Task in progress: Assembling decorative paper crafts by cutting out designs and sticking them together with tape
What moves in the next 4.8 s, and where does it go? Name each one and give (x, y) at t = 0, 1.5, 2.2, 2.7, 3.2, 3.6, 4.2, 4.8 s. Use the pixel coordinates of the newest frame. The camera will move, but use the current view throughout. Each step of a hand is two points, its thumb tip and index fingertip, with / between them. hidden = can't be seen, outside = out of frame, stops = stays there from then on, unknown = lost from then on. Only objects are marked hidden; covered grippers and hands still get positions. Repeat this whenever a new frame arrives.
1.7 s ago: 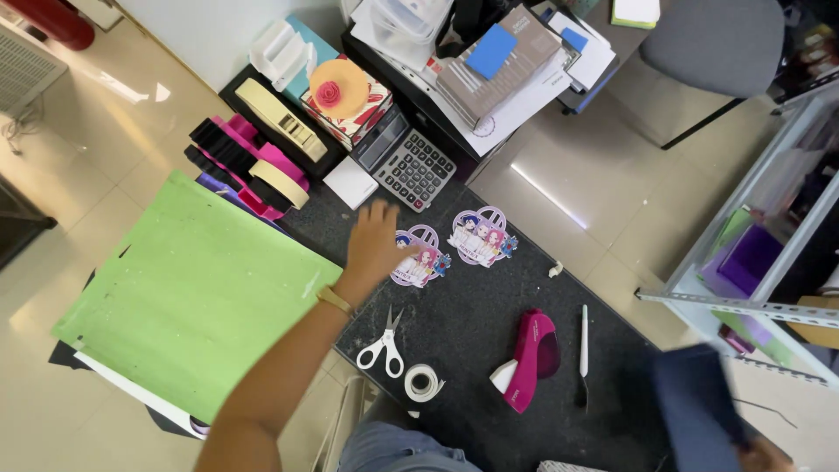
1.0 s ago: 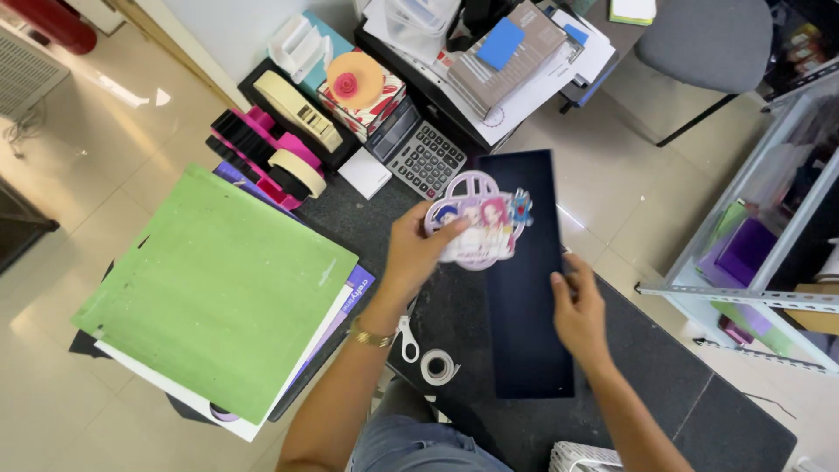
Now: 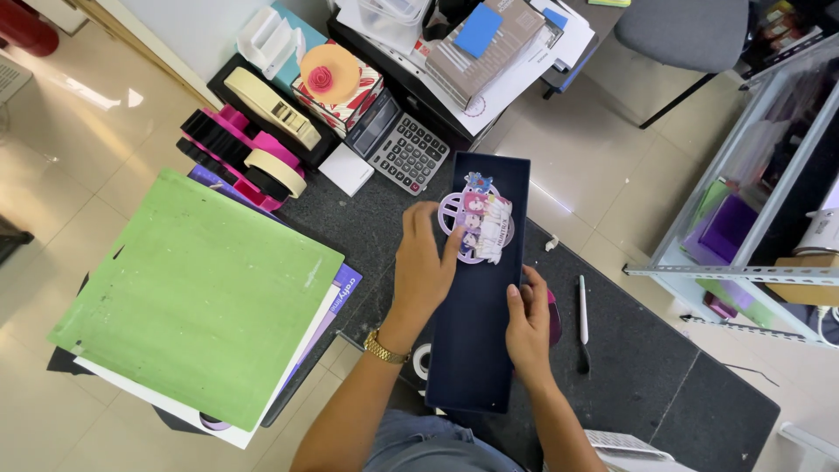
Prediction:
long navy box tray: (477, 282) (459, 232) stops
purple cartoon paper topper: (478, 220) (505, 219) stops
purple cartoon paper topper: hidden (485, 230) (406, 238) stops
magenta tape glider: (552, 319) (552, 319) (552, 319) (567, 368) outside outside outside outside
small white tape roll: (422, 361) (422, 361) (434, 361) (441, 375) (514, 463) hidden hidden hidden
left hand: (461, 226)/(439, 208) (461, 198)/(468, 187) (447, 374)/(446, 334) (447, 386)/(453, 359) (524, 463)/(534, 470) outside (508, 459)/(515, 453) (423, 384)/(420, 394)
right hand: (515, 289)/(519, 268) (512, 218)/(512, 209) (543, 294)/(580, 279) (536, 375)/(581, 329) outside outside outside outside

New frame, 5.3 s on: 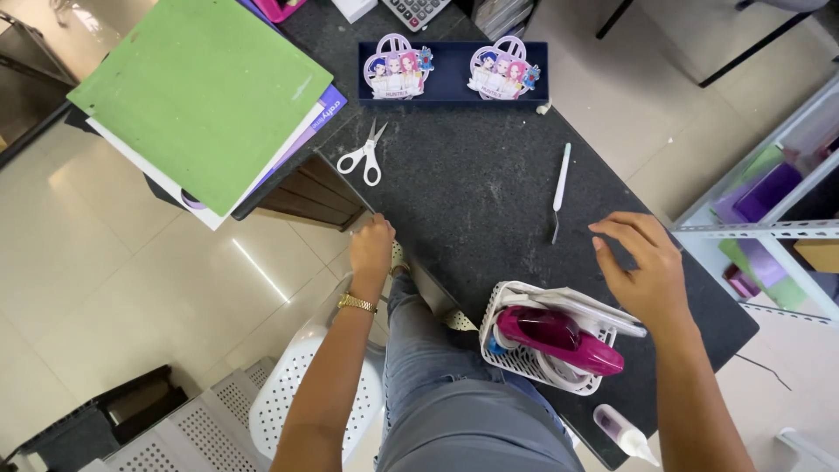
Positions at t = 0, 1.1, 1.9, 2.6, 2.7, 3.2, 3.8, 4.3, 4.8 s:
white-handled craft spatula: (560, 190) (560, 190) (560, 190) (684, 162) (758, 270) outside outside (542, 362) outside
white plastic basket: (547, 338) (547, 338) (547, 338) (547, 338) (547, 338) (547, 338) (547, 338) (553, 321) (570, 316)
small white glue bottle: (624, 433) (624, 433) (624, 433) (624, 433) (624, 433) (624, 433) (606, 430) (533, 343) (460, 257)
crumpled tape scrap: (543, 108) (562, 111) hidden hidden hidden hidden hidden hidden hidden
left hand: (386, 223)/(380, 228) (372, 262)/(374, 259) (451, 185)/(456, 182) (399, 183)/(386, 211) (410, 199)/(398, 226) (440, 287)/(444, 305) (499, 301)/(498, 293) (507, 310)/(505, 294) (519, 317)/(517, 307)
right hand: (599, 237)/(591, 230) (567, 109)/(565, 105) (482, 201)/(483, 168) (674, 181)/(666, 174) (733, 260)/(729, 261) outside/(736, 469) (583, 438)/(625, 416) (522, 355)/(548, 334) (620, 467)/(648, 455)

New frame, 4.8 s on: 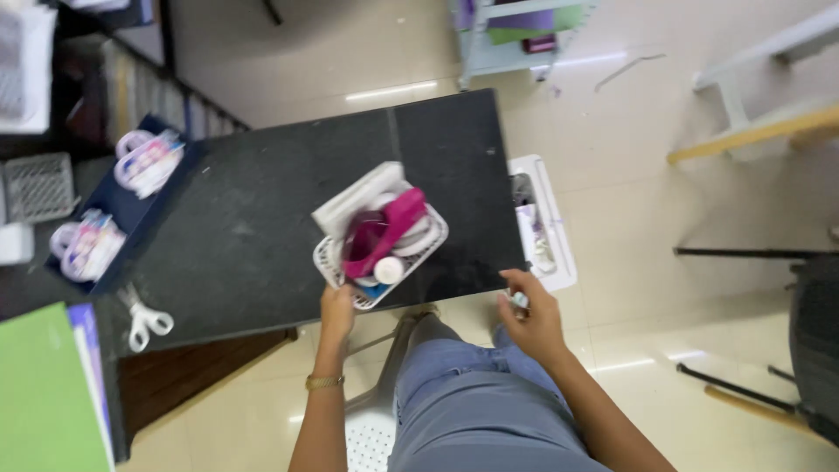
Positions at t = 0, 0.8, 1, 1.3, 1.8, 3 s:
white-handled craft spatula: (519, 303) outside outside outside outside outside
white plastic basket: (380, 246) (594, 187) (660, 150) (741, 47) outside outside
left hand: (353, 289)/(356, 281) (566, 259)/(558, 244) (610, 197)/(611, 195) (679, 83)/(677, 94) outside outside
right hand: (502, 300)/(502, 273) outside outside outside outside outside

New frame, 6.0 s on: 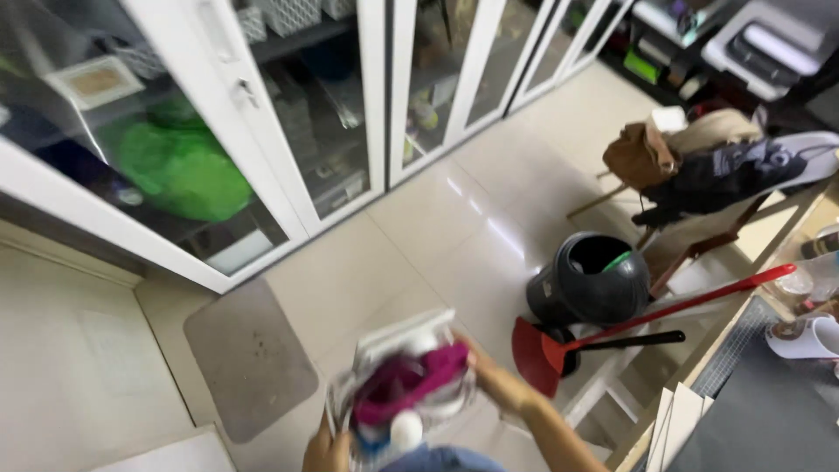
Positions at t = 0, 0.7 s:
white plastic basket: (401, 393) (466, 110)
left hand: (353, 390)/(338, 368) (430, 113)/(430, 111)
right hand: (471, 351)/(449, 326) (588, 117)/(584, 119)

